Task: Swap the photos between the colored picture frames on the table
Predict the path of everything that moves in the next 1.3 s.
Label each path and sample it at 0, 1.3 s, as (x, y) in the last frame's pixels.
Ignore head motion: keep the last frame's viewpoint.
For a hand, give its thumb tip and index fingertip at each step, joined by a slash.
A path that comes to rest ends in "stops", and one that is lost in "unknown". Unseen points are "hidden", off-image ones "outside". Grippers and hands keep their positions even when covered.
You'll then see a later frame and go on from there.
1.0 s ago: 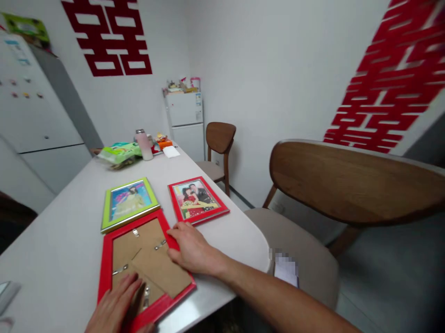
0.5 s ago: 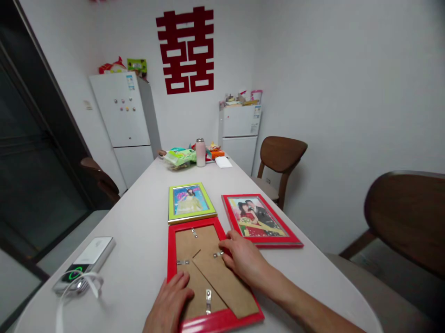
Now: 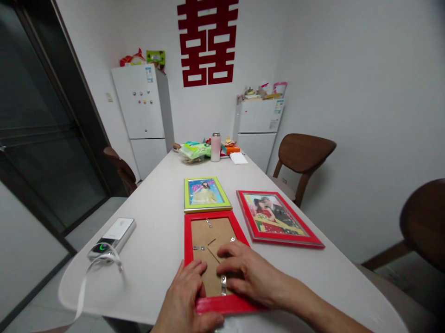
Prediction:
right hand: (229, 274)/(218, 270) (209, 229)/(207, 221)

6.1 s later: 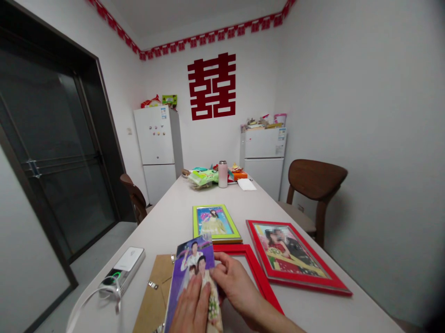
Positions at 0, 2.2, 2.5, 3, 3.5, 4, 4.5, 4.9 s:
brown backing board with stand: (161, 294) (161, 294) (161, 294) (165, 299) (165, 291) (232, 297) (232, 291) (230, 292)
right hand: (209, 269)/(203, 260) (246, 276)/(240, 261) (238, 277)/(239, 267) (181, 318)/(184, 294) (175, 314)/(172, 287) (263, 324)/(242, 295) (257, 322)/(238, 296) (255, 322)/(238, 294)

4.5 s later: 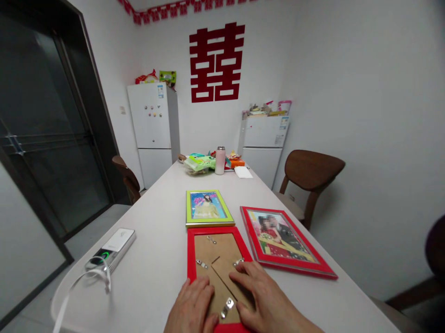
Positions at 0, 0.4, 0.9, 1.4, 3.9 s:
left hand: (214, 313)/(215, 291) outside/(219, 299) outside/(213, 326) outside/(216, 322) unknown
right hand: (244, 303)/(227, 278) (242, 302)/(227, 276) (247, 265)/(237, 261) (242, 288)/(229, 281) unknown

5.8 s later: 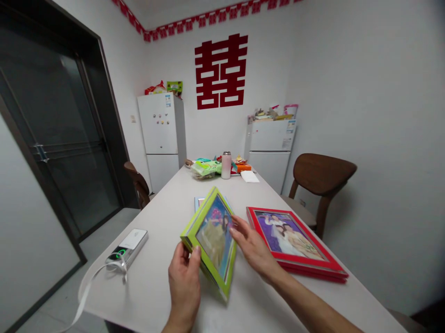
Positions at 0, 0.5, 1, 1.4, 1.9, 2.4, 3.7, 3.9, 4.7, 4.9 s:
green picture frame: (212, 239) (227, 281) (224, 281) (218, 278) stops
brown backing board with stand: hidden (226, 277) (222, 280) (220, 276) (220, 276) (220, 276) (220, 276) (221, 275) (182, 265) (167, 268)
left hand: (199, 247)/(196, 238) outside/(269, 321) (231, 326)/(236, 297) (199, 285)/(199, 259) (192, 288)/(197, 258) (190, 289)/(194, 258) (196, 285)/(198, 254) (196, 285)/(198, 254) (172, 255)/(173, 262) (159, 260)/(158, 267)
right hand: (230, 228)/(229, 215) (248, 258)/(239, 244) (246, 273)/(241, 262) (242, 263)/(236, 264) (198, 273)/(198, 276) (200, 264)/(200, 268) (224, 303)/(219, 300) (226, 291)/(218, 272) (231, 264)/(226, 252) (250, 270)/(249, 257)

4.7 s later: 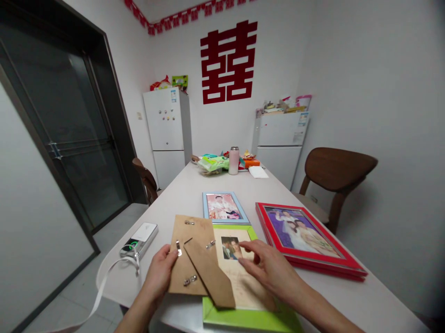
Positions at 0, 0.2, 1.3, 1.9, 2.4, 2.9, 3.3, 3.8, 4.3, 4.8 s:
brown backing board with stand: (195, 257) (180, 260) (169, 264) stops
blue photo of woman in yellow dress: hidden hidden hidden (193, 259) (201, 265) (203, 264) (202, 253) hidden hidden hidden
beige printed paper insert: (241, 268) (241, 268) (238, 260) (176, 239) (177, 252) (177, 248) (180, 249) (232, 252) (247, 265) (239, 264)
left hand: (184, 248)/(185, 255) (170, 252)/(170, 258) (263, 318)/(248, 267) (174, 272)/(169, 249) (176, 282)/(174, 263) (189, 289)/(188, 266) (205, 288)/(213, 254) (217, 253)/(214, 239) (227, 290)/(222, 259) (233, 299)/(225, 263)
right hand: (242, 258)/(237, 246) (262, 264)/(260, 252) (262, 254)/(261, 228) (265, 259)/(262, 241) (264, 261)/(260, 251) (219, 253)/(213, 249) (216, 239)/(215, 241) (249, 237)/(241, 229) (254, 244)/(244, 231) (246, 240)/(239, 236)

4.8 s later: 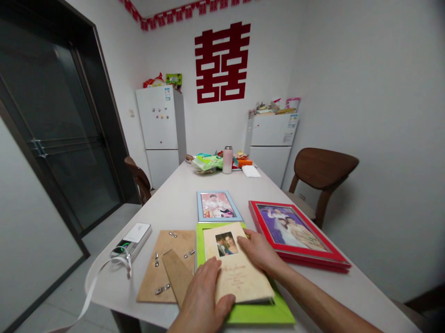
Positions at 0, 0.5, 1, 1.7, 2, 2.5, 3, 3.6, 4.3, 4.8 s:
brown backing board with stand: (170, 265) (170, 265) (172, 265) (226, 256) (229, 262) stops
left hand: (228, 297)/(219, 262) (208, 299)/(210, 262) (157, 306)/(160, 272) (224, 297)/(216, 259) (227, 300)/(222, 271) (228, 303)/(220, 272) (233, 321)/(220, 271) (230, 323)/(218, 272) (229, 324)/(219, 273) (230, 325)/(222, 279)
right hand: (240, 237)/(233, 234) (233, 244)/(235, 236) (175, 296)/(173, 264) (256, 279)/(238, 254) (261, 292)/(244, 268) (251, 278)/(239, 263) (246, 257)/(243, 257) (251, 259)/(244, 257) (243, 310)/(229, 297) (215, 265)/(210, 264)

